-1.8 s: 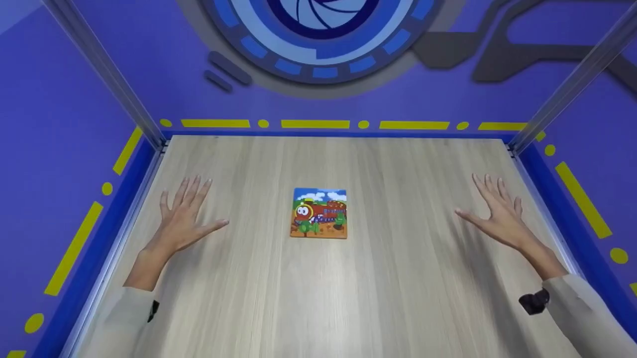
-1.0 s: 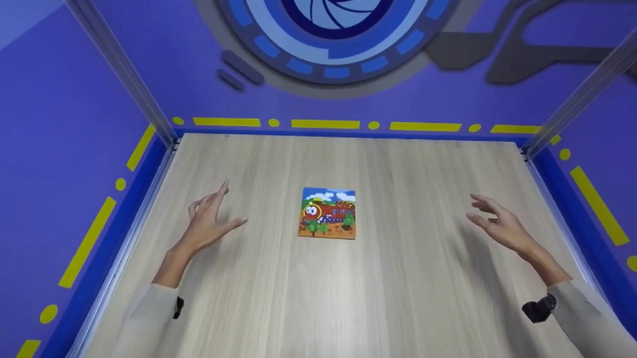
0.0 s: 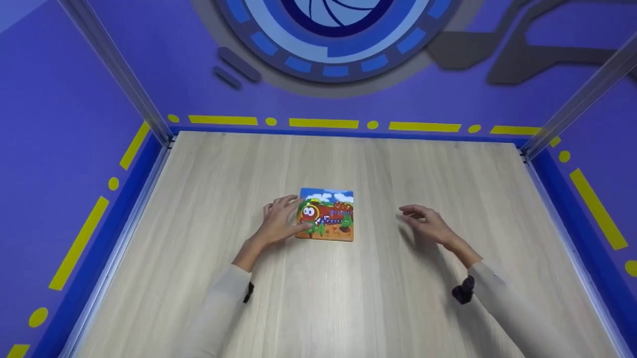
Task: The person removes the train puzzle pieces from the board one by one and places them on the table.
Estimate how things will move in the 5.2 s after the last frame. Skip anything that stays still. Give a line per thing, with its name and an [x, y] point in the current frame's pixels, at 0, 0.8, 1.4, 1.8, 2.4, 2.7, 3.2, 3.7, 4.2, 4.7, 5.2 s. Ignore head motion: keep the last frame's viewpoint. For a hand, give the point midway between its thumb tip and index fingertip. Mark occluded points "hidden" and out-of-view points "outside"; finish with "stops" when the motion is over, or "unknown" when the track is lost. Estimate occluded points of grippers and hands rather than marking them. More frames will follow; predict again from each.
square train puzzle board: [325, 214] [327, 214] [336, 227] stops
cloud and red corner puzzle piece: [344, 200] [344, 200] [353, 210] [354, 210] [354, 210] [354, 209] [354, 208] [356, 207] [375, 207] [410, 211] [440, 220]
left hand: [311, 215] [336, 208] [346, 221] stops
right hand: [405, 217] [361, 203] [359, 216] [357, 214] [356, 213] [356, 214] [356, 211] [360, 208] [380, 208] [416, 212] [445, 220]

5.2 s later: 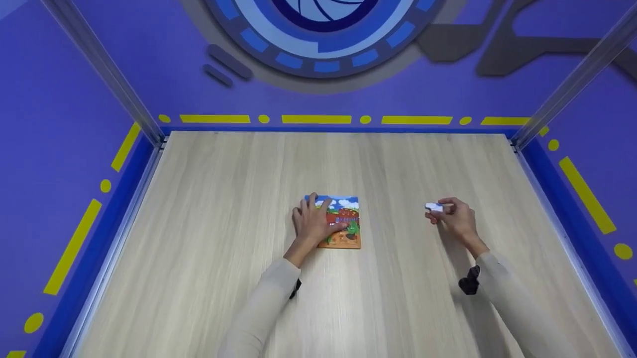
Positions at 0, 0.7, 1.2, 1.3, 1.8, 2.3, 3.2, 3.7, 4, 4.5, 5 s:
blue sky edge puzzle piece: [334, 203] [334, 203] [334, 203] [334, 203] [334, 203] [334, 203] [329, 203] [330, 204] [328, 203] [332, 201] [361, 196]
left hand: [342, 214] [343, 215] [338, 212] [336, 212] [330, 215] stops
right hand: [439, 212] [444, 216] [443, 212] [441, 210] [409, 204] [366, 205] [339, 207] [339, 206] [338, 206] [343, 200] [370, 196]

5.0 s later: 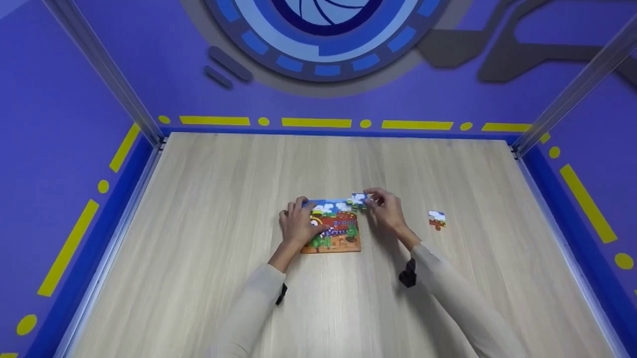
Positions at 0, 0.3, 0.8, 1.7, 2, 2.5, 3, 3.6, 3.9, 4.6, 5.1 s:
blue sky edge puzzle piece: [359, 201] [376, 203] [399, 207] [413, 212] stops
right hand: [369, 201] [387, 203] [410, 208] [425, 213] [424, 212] [407, 211] [363, 211] [328, 213] [324, 213] stops

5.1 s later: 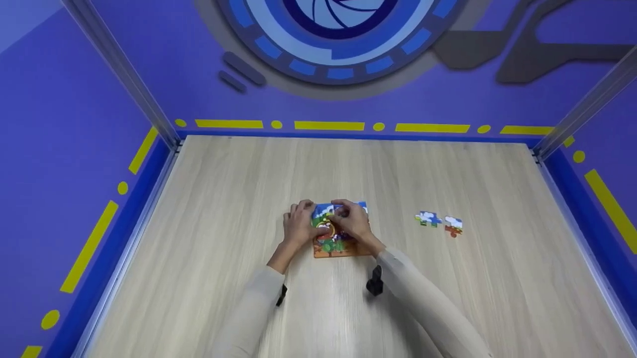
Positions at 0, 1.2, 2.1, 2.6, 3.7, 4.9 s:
sky and chimney corner puzzle piece: [324, 212] [391, 206] [400, 209] stops
left hand: [327, 221] [328, 221] [327, 221] [328, 220] [350, 240] [350, 239]
right hand: [335, 212] [397, 206] [410, 210] [409, 211] [363, 232] [365, 234]

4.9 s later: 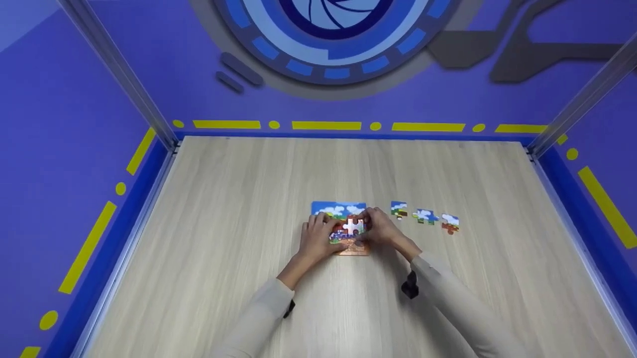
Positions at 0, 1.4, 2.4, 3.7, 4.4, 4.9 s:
red carriage and cactus puzzle piece: [355, 226] [389, 224] [439, 236] [449, 243] stops
left hand: [348, 237] [348, 238] [350, 234] [350, 234] [340, 233] [334, 236]
right hand: [362, 232] [401, 225] [448, 237] [457, 244] [424, 230] [369, 232]

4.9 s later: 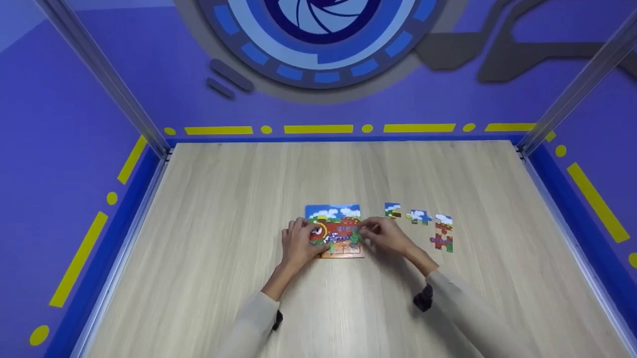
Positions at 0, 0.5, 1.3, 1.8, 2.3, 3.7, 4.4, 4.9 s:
red train center puzzle piece: [333, 230] [333, 230] [333, 230] [333, 228] [334, 228] [404, 231] [418, 236] [420, 237]
right hand: [363, 235] [337, 231] [338, 229] [337, 228] [339, 226] [408, 229] [422, 235] [424, 236]

